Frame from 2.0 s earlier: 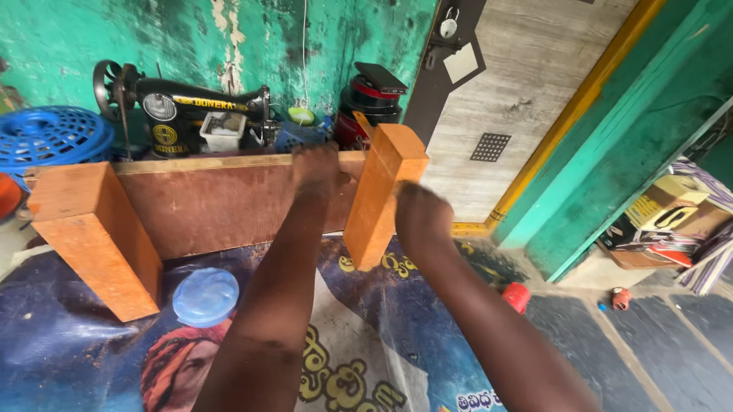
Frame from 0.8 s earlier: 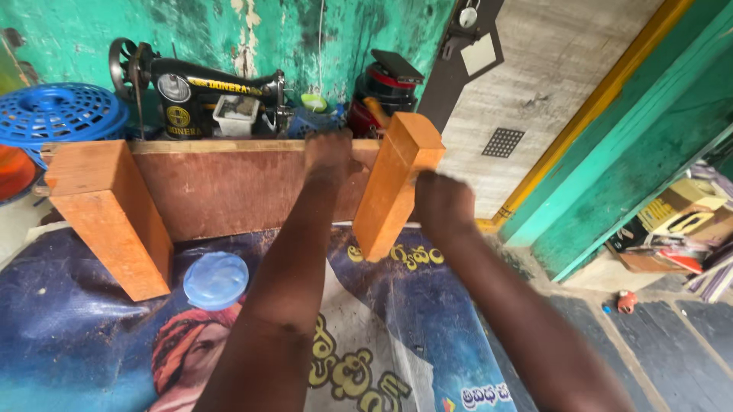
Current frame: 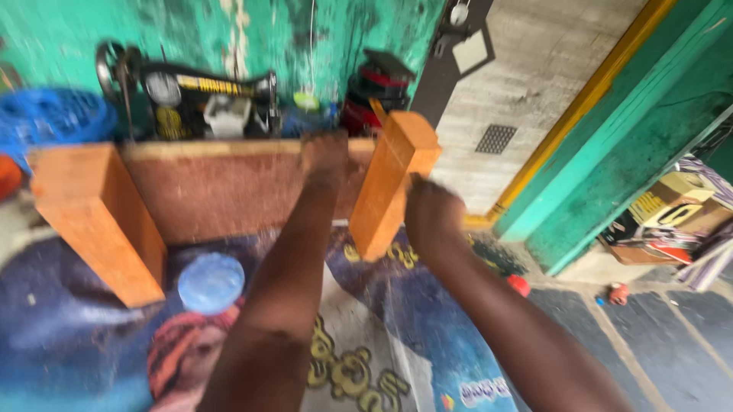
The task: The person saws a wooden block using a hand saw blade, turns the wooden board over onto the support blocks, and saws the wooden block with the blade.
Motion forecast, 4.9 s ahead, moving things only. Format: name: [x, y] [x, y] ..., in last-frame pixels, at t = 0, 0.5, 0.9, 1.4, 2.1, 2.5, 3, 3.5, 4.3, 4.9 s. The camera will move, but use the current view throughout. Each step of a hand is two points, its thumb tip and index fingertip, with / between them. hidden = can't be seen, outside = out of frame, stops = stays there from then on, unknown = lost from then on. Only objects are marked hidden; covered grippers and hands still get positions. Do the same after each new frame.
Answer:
orange hacksaw blade with wrapped grip: [379, 113] [382, 115] [381, 112] [386, 118] [420, 190] [420, 190] [420, 191] [421, 191] [419, 186] [406, 159]
wooden board with two orange support blocks: [243, 189] [247, 194] [243, 195] [246, 201] [254, 201] [251, 198] [252, 201] [253, 203] stops
small orange wooden offcut: [411, 132] [411, 132] [411, 132] [411, 132] [411, 132] [411, 132] [411, 132] [411, 132] [420, 133] [381, 160]
left hand: [356, 175]/[337, 146] [361, 174]/[341, 149] [356, 174]/[338, 147] [360, 179]/[339, 151] [361, 180]/[339, 150] [360, 181]/[341, 153] [360, 180]/[339, 152] [357, 167]/[350, 138] [436, 152]/[419, 112] [392, 194]/[354, 121]
right hand: [421, 202]/[420, 199] [419, 198]/[420, 195] [420, 212]/[420, 196] [416, 202]/[418, 194] [430, 230]/[433, 224] [434, 236]/[441, 223] [432, 233]/[433, 223] [433, 229]/[439, 223] [431, 227]/[441, 218] [427, 214]/[448, 220]

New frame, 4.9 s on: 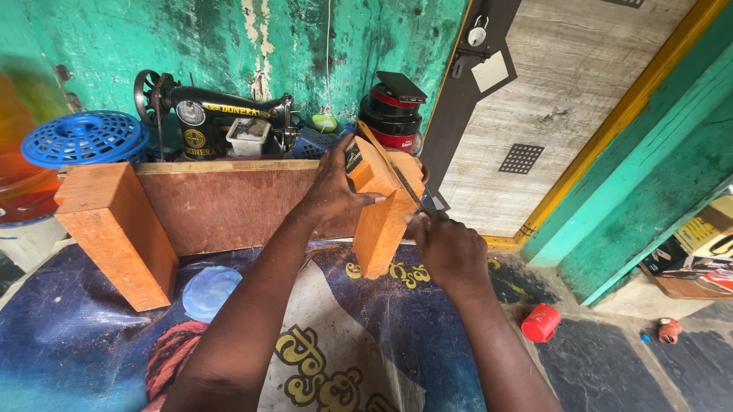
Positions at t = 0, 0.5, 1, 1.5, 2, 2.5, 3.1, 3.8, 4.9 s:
orange hacksaw blade with wrapped grip: [393, 169] [407, 160] [382, 166] [392, 164] [424, 146] [393, 154] [375, 162] [367, 161] [387, 164]
small orange wooden offcut: [370, 169] [369, 176] [366, 181] [367, 181] [360, 204] [338, 277] stops
left hand: [381, 204]/[347, 131] [378, 210]/[343, 144] [372, 218]/[347, 148] [371, 217]/[346, 147] [360, 242]/[353, 173] [333, 288]/[336, 248] [312, 195]/[285, 169] stops
right hand: [411, 224]/[434, 232] [398, 229]/[416, 226] [395, 225]/[412, 193] [402, 233]/[412, 187] [430, 218]/[444, 187] [446, 189]/[439, 182] [423, 172]/[440, 199] [410, 178]/[435, 196] [413, 212]/[402, 185]

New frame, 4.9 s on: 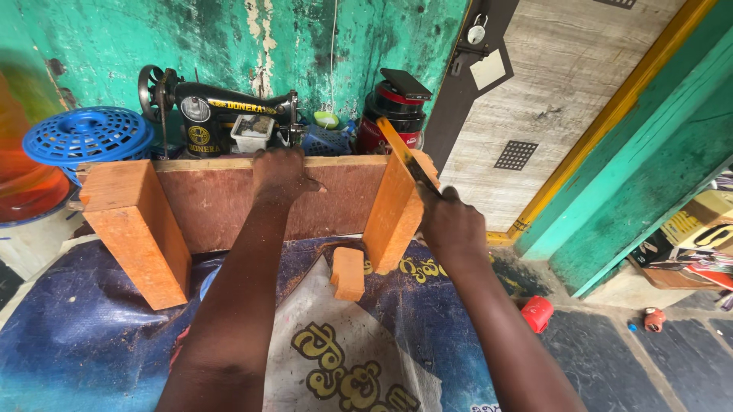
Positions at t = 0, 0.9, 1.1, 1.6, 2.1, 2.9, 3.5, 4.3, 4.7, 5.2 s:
orange hacksaw blade with wrapped grip: [408, 160] [413, 168] [402, 158] [393, 162] [413, 140] [419, 151] [395, 155] [410, 148] [405, 155] [401, 149]
right hand: [434, 207]/[422, 180] [434, 225]/[428, 197] [418, 199]/[422, 178] [440, 196]/[438, 178] [450, 194]/[452, 177] [441, 211]/[449, 206] [411, 206]/[421, 178] [426, 186]/[431, 171] [422, 190]/[420, 168] [422, 181]/[421, 166]

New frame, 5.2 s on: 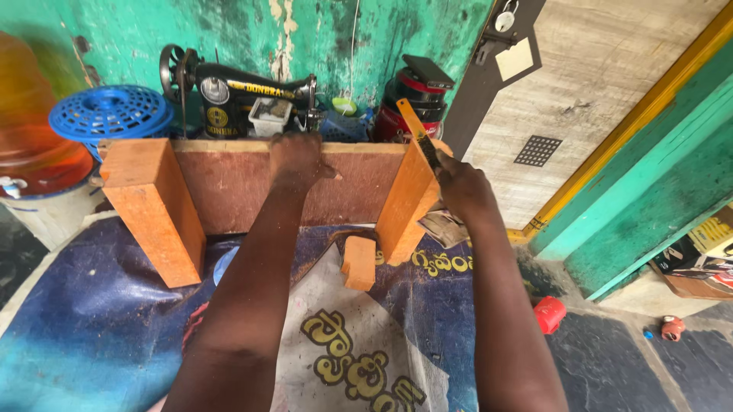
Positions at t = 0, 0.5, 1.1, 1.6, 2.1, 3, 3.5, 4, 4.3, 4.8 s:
orange hacksaw blade with wrapped grip: [421, 138] [424, 137] [424, 138] [431, 137] [437, 136] [449, 138] [401, 127] [489, 154] [482, 138] [387, 145]
small orange wooden offcut: [360, 262] [360, 262] [360, 262] [360, 262] [360, 262] [360, 262] [360, 262] [360, 262] [368, 257] [388, 229]
left hand: [339, 181]/[310, 151] [339, 181]/[311, 149] [338, 181]/[309, 149] [341, 179]/[316, 146] [342, 182]/[317, 149] [341, 180]/[314, 150] [342, 181]/[312, 147] [384, 283]/[376, 222] [378, 294]/[373, 229] [394, 283]/[372, 180]
right hand: [441, 172]/[441, 156] [444, 170]/[443, 152] [446, 178]/[441, 160] [446, 171]/[448, 155] [449, 169]/[450, 155] [447, 163]/[451, 153] [415, 189]/[417, 170] [481, 200]/[483, 185] [478, 196]/[483, 179] [414, 212]/[412, 183]

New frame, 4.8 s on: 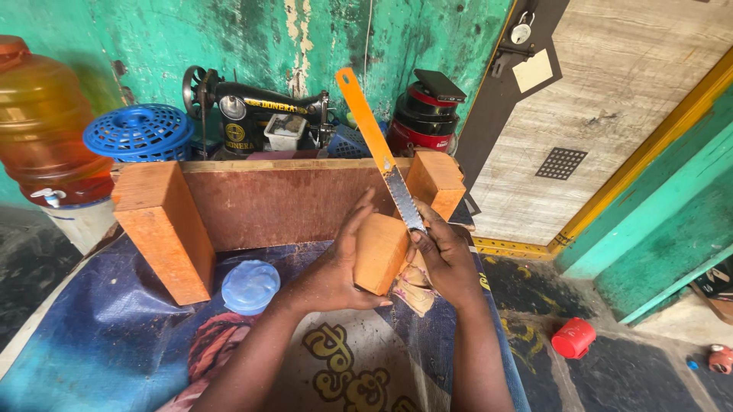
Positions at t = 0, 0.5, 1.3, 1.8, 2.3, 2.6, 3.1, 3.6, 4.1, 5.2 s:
orange hacksaw blade with wrapped grip: [386, 166] [375, 173] [379, 181] [365, 183] [336, 190] [368, 191] [351, 195] [315, 206] [351, 218] [334, 281]
small orange wooden offcut: [380, 253] [372, 253] [372, 252] [353, 246] [343, 243] [348, 245] [344, 246] [355, 243] [378, 294] [353, 294]
round blue plastic container: [250, 286] [250, 286] [250, 286] [250, 286] [250, 286] [250, 286] [250, 286] [250, 286] [250, 286] [263, 295]
left hand: [387, 307]/[366, 203] [378, 301]/[335, 191] [371, 286]/[345, 191] [342, 259]/[327, 194] [329, 241]/[323, 203] [329, 246]/[328, 208] [331, 242]/[332, 213] [327, 239]/[341, 226] [393, 299]/[382, 252] [287, 299]/[262, 249]
right hand: [411, 235]/[410, 206] [400, 233]/[402, 200] [397, 229]/[396, 195] [385, 235]/[392, 210] [366, 252]/[365, 244] [379, 240]/[383, 217] [375, 245]/[374, 236] [353, 259]/[345, 250] [391, 254]/[387, 236] [347, 318]/[355, 262]

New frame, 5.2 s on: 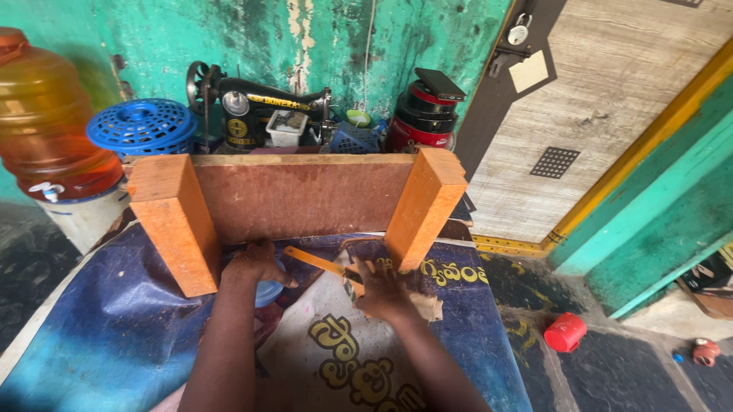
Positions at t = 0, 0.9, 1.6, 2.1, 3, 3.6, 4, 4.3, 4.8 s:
orange hacksaw blade with wrapped grip: [338, 270] [456, 246] [493, 308] [491, 297] [491, 297] [491, 297] [491, 297] [491, 297] [478, 291]
wooden board with two orange support blocks: [302, 197] [302, 197] [302, 197] [302, 197] [296, 187] [270, 204] [268, 204] [268, 204] [258, 208]
small orange wooden offcut: [356, 283] [453, 271] [454, 278] stops
round blue plastic container: [267, 286] [437, 302] [482, 261] [460, 250] stops
left hand: [290, 289]/[265, 242] [433, 334]/[446, 287] [486, 279]/[494, 240] [424, 194]/[421, 175] [264, 207]/[308, 209] [263, 214]/[288, 197] [270, 213]/[288, 201] [284, 224]/[298, 218] [378, 285]/[374, 279]
right hand: [351, 306]/[357, 252] [445, 265]/[466, 246] [503, 270]/[498, 270] [523, 242]/[513, 246] [334, 182]/[341, 151] [315, 244]/[315, 225] [311, 249]/[311, 233] [308, 258]/[311, 233] [479, 259]/[499, 254]

